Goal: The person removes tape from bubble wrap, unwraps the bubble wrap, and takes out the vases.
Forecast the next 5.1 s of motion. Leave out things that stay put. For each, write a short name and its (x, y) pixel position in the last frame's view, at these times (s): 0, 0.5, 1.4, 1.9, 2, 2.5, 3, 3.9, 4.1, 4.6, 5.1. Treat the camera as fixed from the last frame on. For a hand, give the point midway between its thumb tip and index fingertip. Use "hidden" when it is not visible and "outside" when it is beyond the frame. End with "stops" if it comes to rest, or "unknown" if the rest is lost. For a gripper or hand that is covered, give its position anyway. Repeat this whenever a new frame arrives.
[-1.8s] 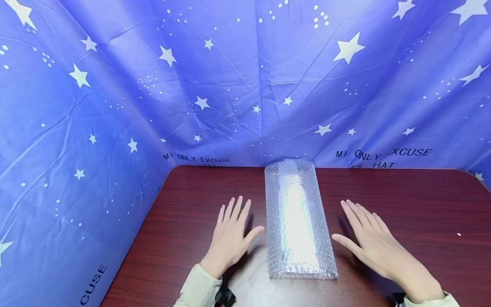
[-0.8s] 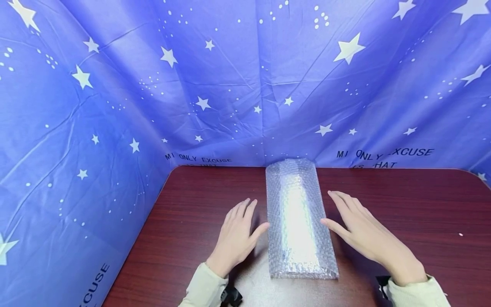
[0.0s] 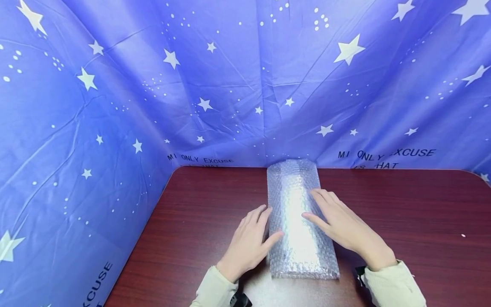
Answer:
right hand: (313, 203) (310, 205) (309, 210) (309, 210) (309, 209) (309, 209) (301, 210) (290, 216) (288, 221) (285, 231) (288, 236)

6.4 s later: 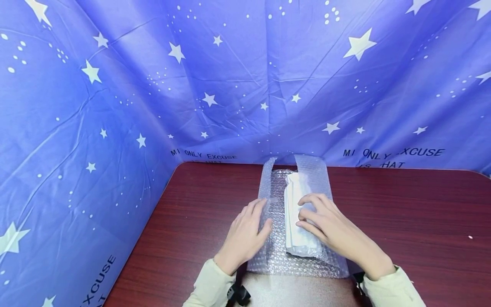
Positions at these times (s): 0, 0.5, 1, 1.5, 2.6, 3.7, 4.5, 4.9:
left hand: (275, 209) (272, 208) (268, 206) (265, 207) (257, 208) (249, 210) (244, 212) (243, 212)
right hand: (308, 227) (316, 225) (324, 224) (329, 221) (349, 219) (366, 224) (376, 224) (378, 224)

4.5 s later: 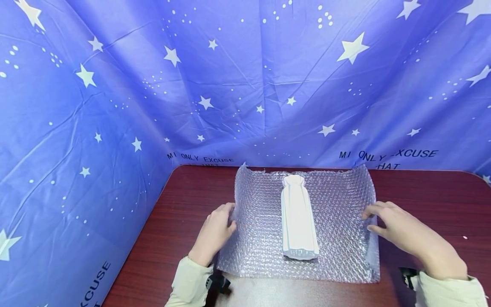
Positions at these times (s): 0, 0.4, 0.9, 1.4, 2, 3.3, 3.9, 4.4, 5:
left hand: (241, 215) (240, 215) (233, 208) (237, 206) (249, 206) (274, 209) (281, 210) (287, 211) (293, 213)
right hand: (372, 225) (374, 225) (375, 224) (371, 220) (353, 206) (325, 206) (319, 209) (315, 210) (315, 210)

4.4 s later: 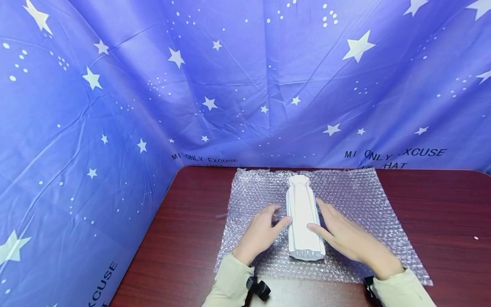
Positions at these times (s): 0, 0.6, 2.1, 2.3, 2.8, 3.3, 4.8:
white ribbed vase: (304, 217) (304, 217) (303, 216) (303, 215) (301, 210) (299, 208) (301, 203)

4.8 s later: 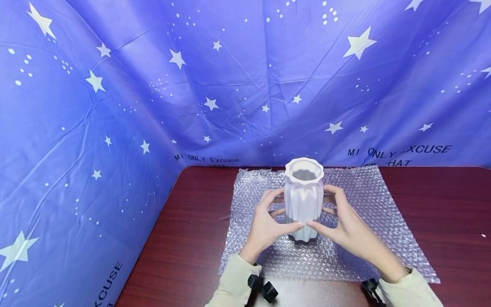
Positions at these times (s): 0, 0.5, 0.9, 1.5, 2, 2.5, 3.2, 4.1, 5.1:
white ribbed vase: (304, 201) (293, 199) (276, 195) (254, 189) (241, 185) (231, 182) (214, 181) (209, 185) (206, 185)
left hand: (303, 207) (292, 204) (275, 200) (255, 195) (243, 192) (233, 188) (214, 188) (208, 190) (204, 191)
right hand: (321, 206) (309, 203) (291, 198) (270, 191) (256, 187) (245, 185) (228, 183) (222, 185) (218, 187)

